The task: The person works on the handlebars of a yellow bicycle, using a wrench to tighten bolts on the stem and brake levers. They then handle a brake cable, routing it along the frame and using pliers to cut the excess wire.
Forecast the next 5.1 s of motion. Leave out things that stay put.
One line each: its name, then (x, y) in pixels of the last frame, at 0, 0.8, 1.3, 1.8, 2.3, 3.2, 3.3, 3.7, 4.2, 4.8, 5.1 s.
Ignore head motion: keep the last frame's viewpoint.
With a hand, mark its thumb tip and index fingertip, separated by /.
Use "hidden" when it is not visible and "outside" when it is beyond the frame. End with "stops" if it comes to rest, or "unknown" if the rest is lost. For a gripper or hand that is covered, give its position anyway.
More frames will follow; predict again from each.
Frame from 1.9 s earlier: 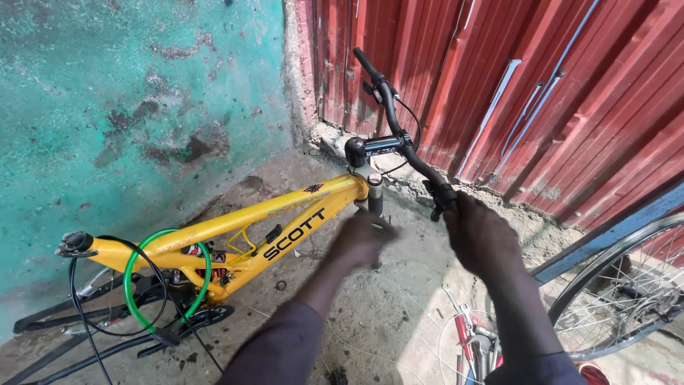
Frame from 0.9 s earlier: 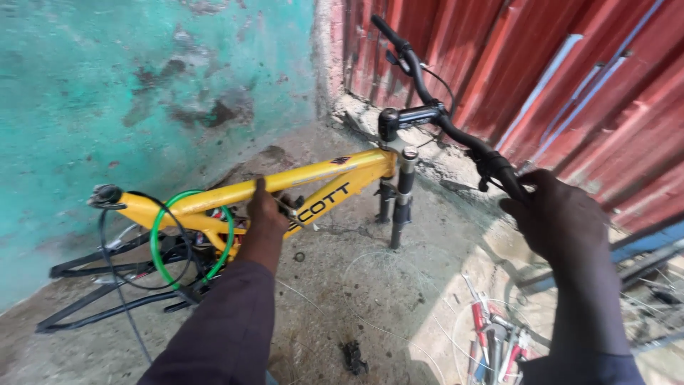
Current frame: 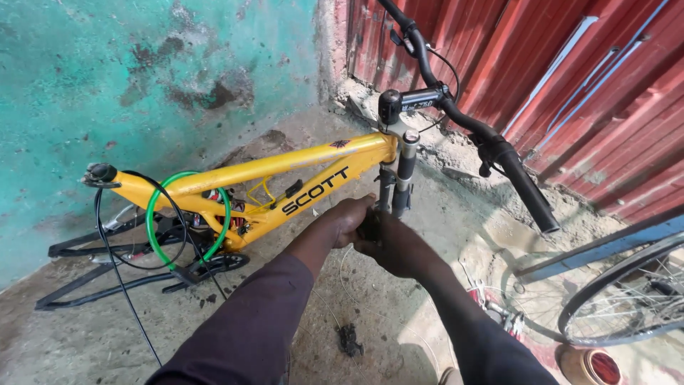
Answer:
black brake cable housing: (134, 230) (134, 230) (89, 262) (145, 190) (166, 208) (339, 297) (333, 317) (313, 292) (317, 302) (364, 256) (311, 278)
folding hex wrench multi-tool: (370, 222) outside hidden hidden hidden hidden hidden hidden hidden hidden hidden
left hand: (374, 194)/(365, 210) (268, 238)/(258, 239) (99, 184)/(100, 177) (54, 174)/(76, 178) (28, 148)/(28, 147) (305, 172)/(305, 212) (316, 189)/(310, 224) (283, 200)/(284, 209) (287, 176)/(305, 205) (316, 202)/(312, 220) (276, 204)/(275, 210)
right hand: (366, 240)/(378, 214) (323, 346)/(327, 335) (203, 304)/(211, 288) (159, 231)/(149, 233) (197, 231)/(193, 230) (400, 212)/(382, 199) (387, 218)/(369, 206) (408, 218)/(404, 207) (381, 246)/(373, 247) (439, 203)/(430, 198) (442, 217)/(432, 211)

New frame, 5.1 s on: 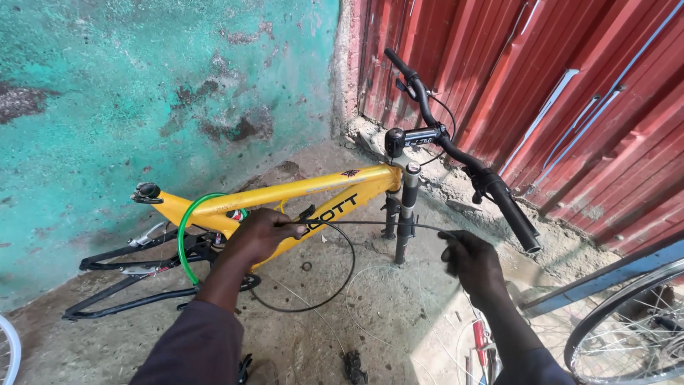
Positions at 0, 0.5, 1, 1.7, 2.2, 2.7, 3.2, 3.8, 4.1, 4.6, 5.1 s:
black brake cable housing: (326, 299) (343, 317) (349, 357) (314, 256) (321, 302) (362, 272) (358, 268) (340, 247) (332, 277) (317, 241) (324, 247)
left hand: (300, 228)/(298, 234) (303, 207)/(320, 238) (340, 250)/(327, 273) (285, 268)/(283, 274) (280, 300)/(286, 283) (340, 283)/(340, 284) (352, 276)/(359, 267) (314, 244)/(324, 243) (311, 288)/(310, 300) (284, 248)/(288, 253) (288, 250)/(295, 257)
right hand: (447, 245)/(438, 239) (403, 274)/(386, 265) (383, 265)/(378, 258) (418, 256)/(426, 271) (452, 254)/(458, 265) (381, 278)/(378, 273) (380, 277)/(379, 275) (416, 250)/(416, 265) (489, 243)/(494, 253) (396, 258)/(388, 274) (384, 276)/(380, 269)

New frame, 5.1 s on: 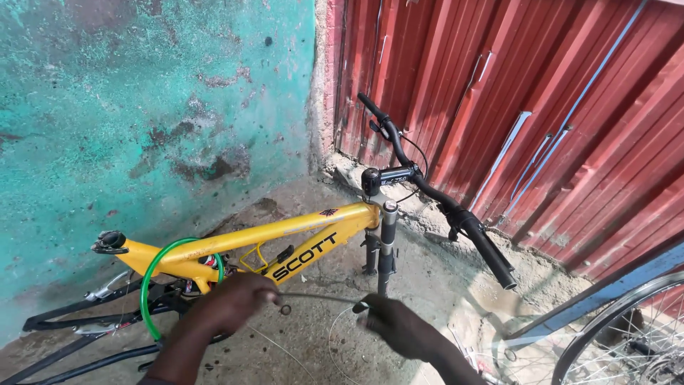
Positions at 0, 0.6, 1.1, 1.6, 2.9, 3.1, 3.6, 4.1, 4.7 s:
black brake cable housing: (299, 295) (274, 294) (267, 287) (258, 295) (287, 305) (292, 307) (297, 283) (285, 274) (314, 293)
left hand: (262, 301)/(270, 308) (242, 301)/(247, 311) (238, 294)/(242, 301) (231, 302)/(236, 308) (270, 312)/(267, 325) (274, 310)/(272, 322) (282, 292)/(283, 298) (260, 297)/(261, 304) (283, 333)/(286, 329)
right hand: (362, 323)/(358, 315) (382, 301)/(375, 307) (395, 305)/(390, 314) (394, 310)/(388, 315) (353, 258)/(349, 246) (353, 255)/(347, 247) (369, 268)/(338, 262) (418, 231)/(399, 232) (385, 270)/(382, 272)

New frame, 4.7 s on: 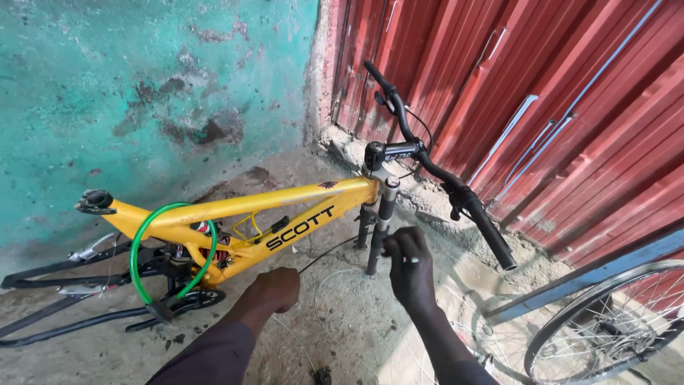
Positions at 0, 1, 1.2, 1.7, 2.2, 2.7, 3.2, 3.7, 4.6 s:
black brake cable housing: (310, 265) (296, 243) (296, 236) (304, 239) (314, 235) (318, 240) (319, 235) (320, 229) (320, 228)
left hand: (275, 303)/(278, 299) (257, 255)/(257, 256) (263, 246)/(262, 252) (274, 249)/(268, 253) (280, 251)/(278, 251) (276, 263)/(276, 258) (282, 265)/(280, 262) (285, 275)/(286, 271) (288, 262)/(289, 262)
right hand: (389, 245)/(385, 246) (399, 221)/(399, 223) (415, 205)/(409, 205) (428, 195)/(423, 191) (422, 185)/(437, 184) (420, 183)/(415, 175) (418, 180)/(411, 181) (408, 189)/(401, 186) (442, 190)/(433, 192)

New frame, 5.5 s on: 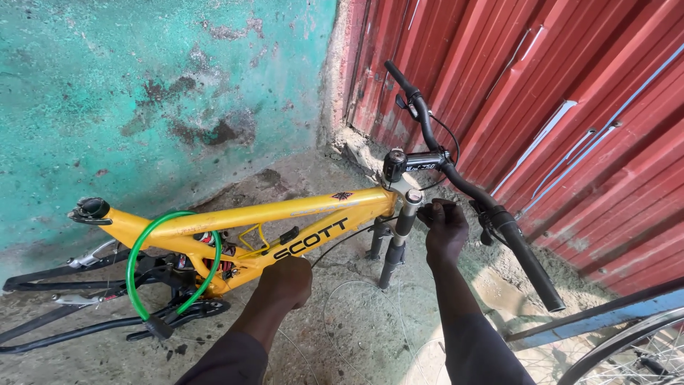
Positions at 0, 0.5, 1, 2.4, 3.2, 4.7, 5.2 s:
black brake cable housing: (326, 251) (323, 257) (353, 239) (362, 229) (364, 225) (371, 224) (373, 216)
left hand: (292, 289)/(294, 289) (301, 295)/(297, 298) (339, 262)/(345, 263) (357, 241)/(353, 252) (355, 235)/(358, 249) (360, 236)/(360, 232) (361, 235)/(361, 232)
right hand: (439, 202)/(437, 202) (451, 204)/(444, 201) (454, 203)/(455, 202) (447, 202)/(449, 198) (448, 209)/(444, 202) (446, 194)/(442, 188) (426, 195)/(415, 192)

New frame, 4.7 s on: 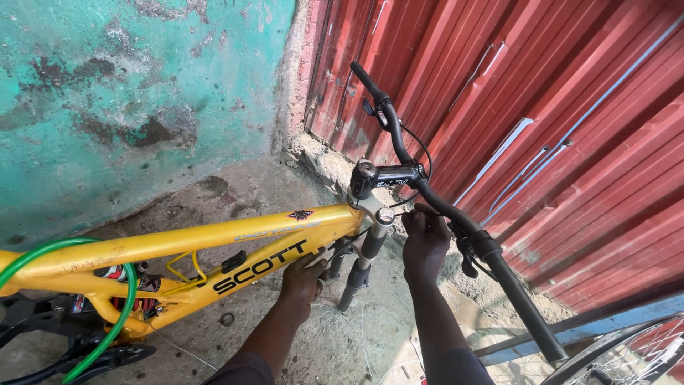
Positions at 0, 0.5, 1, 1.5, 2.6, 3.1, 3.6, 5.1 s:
black brake cable housing: (337, 248) (339, 239) (334, 244) (329, 245) (190, 373) (392, 351) outside (239, 303)
red-handled pliers: hidden hidden hidden hidden hidden outside outside (285, 378)
left hand: (324, 262)/(324, 257) (324, 260)/(325, 256) (329, 264)/(327, 255) (314, 257)/(320, 262) (174, 375)/(171, 367) (363, 356)/(367, 353) outside (234, 316)/(236, 309)
right hand: (421, 215)/(416, 208) (398, 216)/(385, 212) (385, 224)/(381, 217) (391, 213)/(386, 219) (375, 310)/(370, 307) outside outside outside/(266, 375)

